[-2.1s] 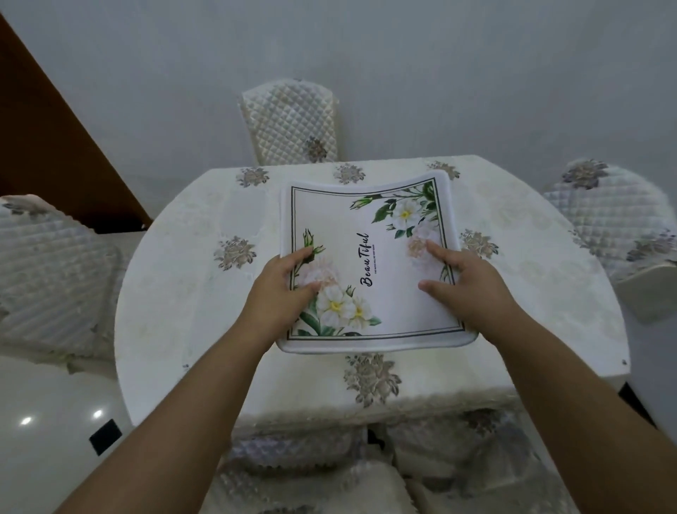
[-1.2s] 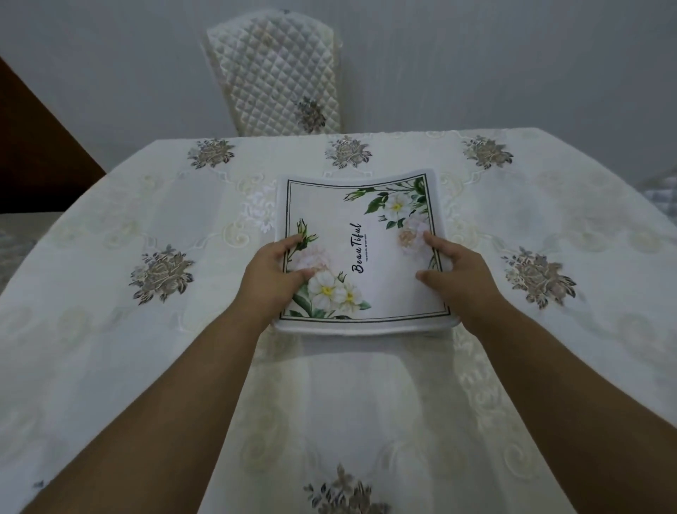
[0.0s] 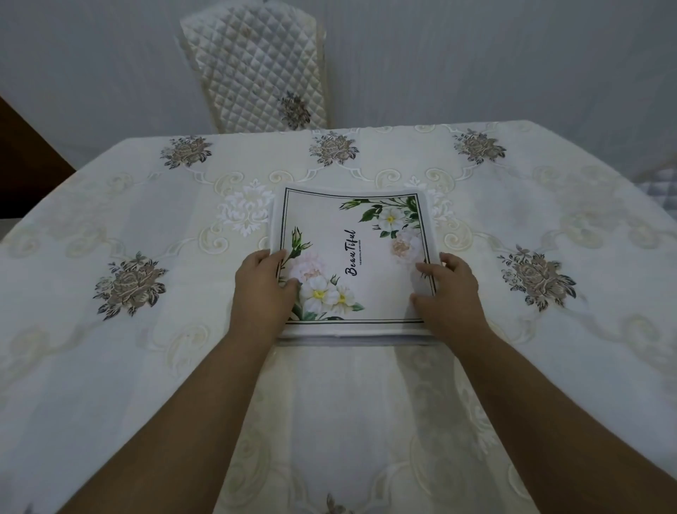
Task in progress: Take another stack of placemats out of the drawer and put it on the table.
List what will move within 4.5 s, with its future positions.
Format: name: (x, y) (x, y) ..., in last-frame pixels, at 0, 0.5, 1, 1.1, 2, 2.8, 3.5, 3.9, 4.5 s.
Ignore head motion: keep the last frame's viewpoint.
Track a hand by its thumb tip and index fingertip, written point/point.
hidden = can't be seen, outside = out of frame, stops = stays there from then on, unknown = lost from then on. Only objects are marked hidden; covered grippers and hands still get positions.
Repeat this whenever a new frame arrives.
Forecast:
white floral placemat with script lettering: (354, 259) (352, 283) (317, 375) outside hidden hidden hidden outside outside
left hand: (294, 280)/(282, 252) (301, 307)/(293, 271) (179, 394)/(178, 291) outside/(94, 349) unknown
right hand: (416, 294)/(420, 263) (414, 298)/(419, 263) (476, 434)/(503, 323) outside/(590, 428) unknown

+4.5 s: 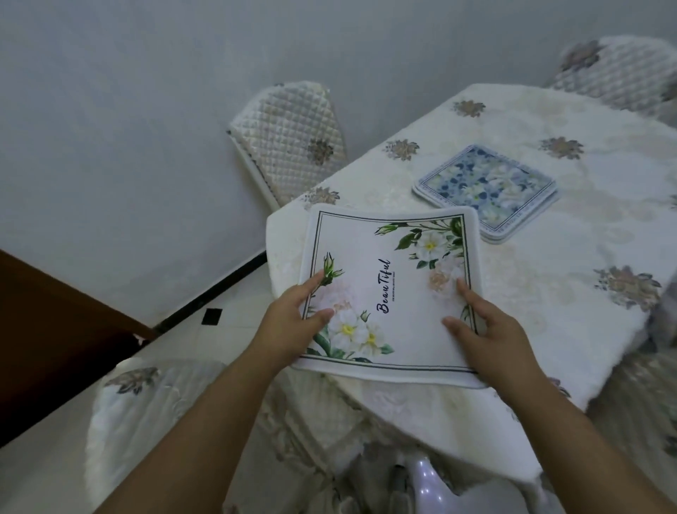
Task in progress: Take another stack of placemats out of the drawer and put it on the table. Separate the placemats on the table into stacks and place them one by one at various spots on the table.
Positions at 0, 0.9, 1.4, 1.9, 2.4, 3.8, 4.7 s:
white floral placemat with script lettering: (388, 290) (360, 298) (363, 301) (363, 300) (380, 294) stops
left hand: (330, 309)/(322, 270) (313, 280)/(326, 254) (323, 282)/(335, 261) (329, 289)/(337, 270) (323, 290)/(324, 264) (388, 307)/(394, 277) unknown
right hand: (446, 316)/(459, 277) (365, 340)/(394, 325) (364, 337)/(395, 326) (365, 336)/(391, 323) (351, 345)/(380, 330) (426, 333)/(464, 316) unknown

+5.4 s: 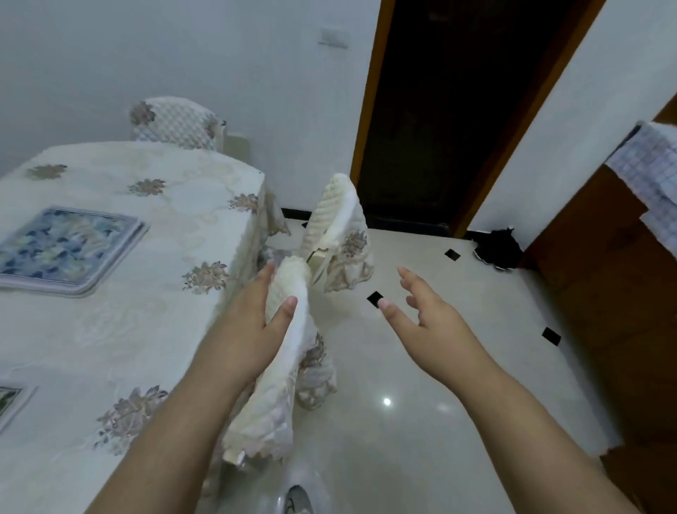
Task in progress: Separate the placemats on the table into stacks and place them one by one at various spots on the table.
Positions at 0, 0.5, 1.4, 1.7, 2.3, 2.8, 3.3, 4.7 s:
blue floral placemat: (64, 246) (64, 246) (64, 246) (64, 246) (70, 246) (100, 252) (119, 221) (399, 104)
left hand: (293, 293)/(270, 254) (255, 197)/(221, 178) (101, 235)/(55, 237) (89, 253)/(55, 260) (72, 265)/(52, 270) (97, 267)/(91, 267) (123, 228)/(89, 227) (384, 102)/(376, 86)
right hand: (384, 298)/(400, 261) (293, 174)/(293, 157) (132, 189)/(119, 180) (110, 214)/(105, 209) (117, 214)/(117, 216) (141, 225)/(129, 223) (162, 192)/(148, 183) (438, 111)/(442, 92)

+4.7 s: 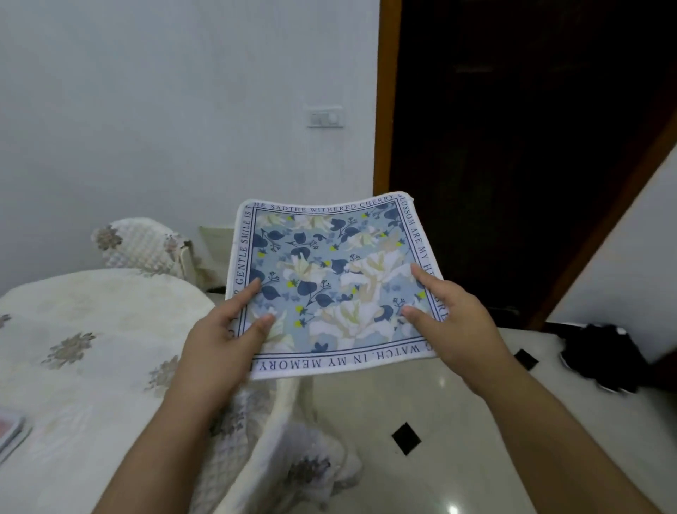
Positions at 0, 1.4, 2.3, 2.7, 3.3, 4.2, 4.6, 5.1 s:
blue floral placemat: (332, 282) (292, 160) (165, 182) (99, 194) (56, 242) (88, 297) (94, 308) (98, 309)
left hand: (272, 314)/(262, 279) (271, 180)/(258, 167) (169, 199)/(146, 196) (106, 209)/(80, 208) (92, 240)/(70, 246) (118, 283)/(108, 297) (130, 289)/(120, 305) (112, 282)/(102, 297)
right hand: (404, 307)/(413, 263) (327, 162)/(323, 145) (190, 166)/(174, 157) (125, 176)/(105, 168) (59, 219)/(31, 221) (81, 275)/(59, 286) (88, 284)/(69, 295) (114, 282)/(98, 295)

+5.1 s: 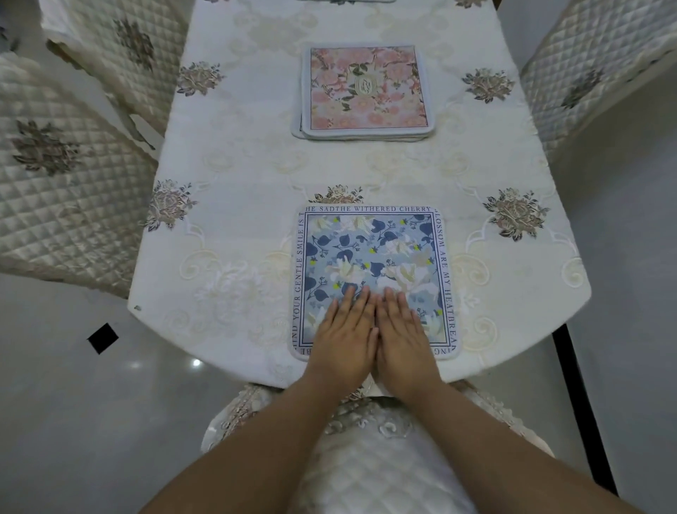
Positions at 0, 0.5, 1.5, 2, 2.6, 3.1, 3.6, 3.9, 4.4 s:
pink floral placemat: (367, 89) (367, 89) (367, 89) (367, 89) (370, 96) (374, 96) (370, 171) (380, 198) (322, 261)
left hand: (374, 327)/(369, 294) (330, 309)/(311, 275) (340, 224)/(313, 192) (309, 151)/(302, 128) (317, 111)/(318, 112) (325, 118)/(332, 103) (296, 173)/(306, 157) (262, 127)/(277, 124) (151, 259)/(161, 195)
right hand: (376, 331)/(381, 296) (421, 318)/(443, 285) (414, 225)/(436, 202) (367, 199)/(388, 180) (348, 175)/(369, 165) (357, 149)/(364, 137) (343, 192)/(367, 160) (368, 243)/(383, 186) (290, 364)/(349, 291)

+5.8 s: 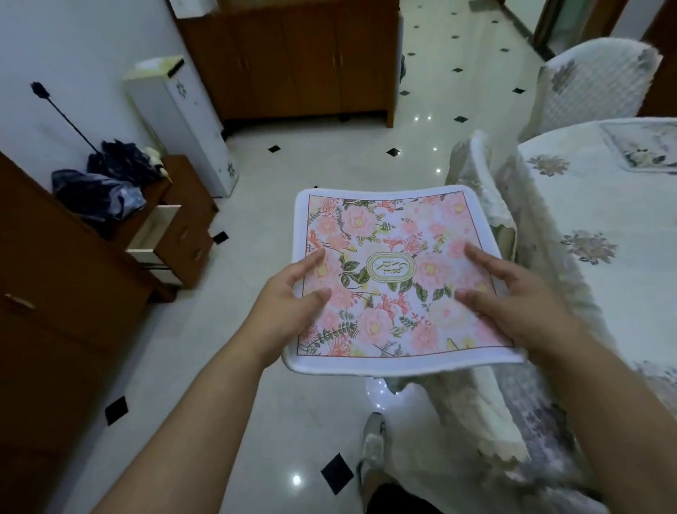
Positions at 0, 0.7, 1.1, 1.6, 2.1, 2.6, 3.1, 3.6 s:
pink floral placemat: (394, 273) (402, 118) (466, 92) (574, 117) (598, 162) (619, 184) (618, 186) (614, 187)
left hand: (327, 290)/(325, 253) (363, 123)/(372, 101) (435, 85)/(454, 66) (545, 105)/(569, 95) (577, 154)/(599, 150) (593, 176)/(614, 174) (593, 179)/(613, 175) (588, 181)/(609, 175)
right hand: (459, 291)/(469, 243) (441, 140)/(461, 115) (483, 123)/(518, 106) (585, 146)/(626, 138) (601, 189)/(635, 194) (619, 214)/(649, 223) (614, 216)/(649, 222) (610, 217)/(646, 227)

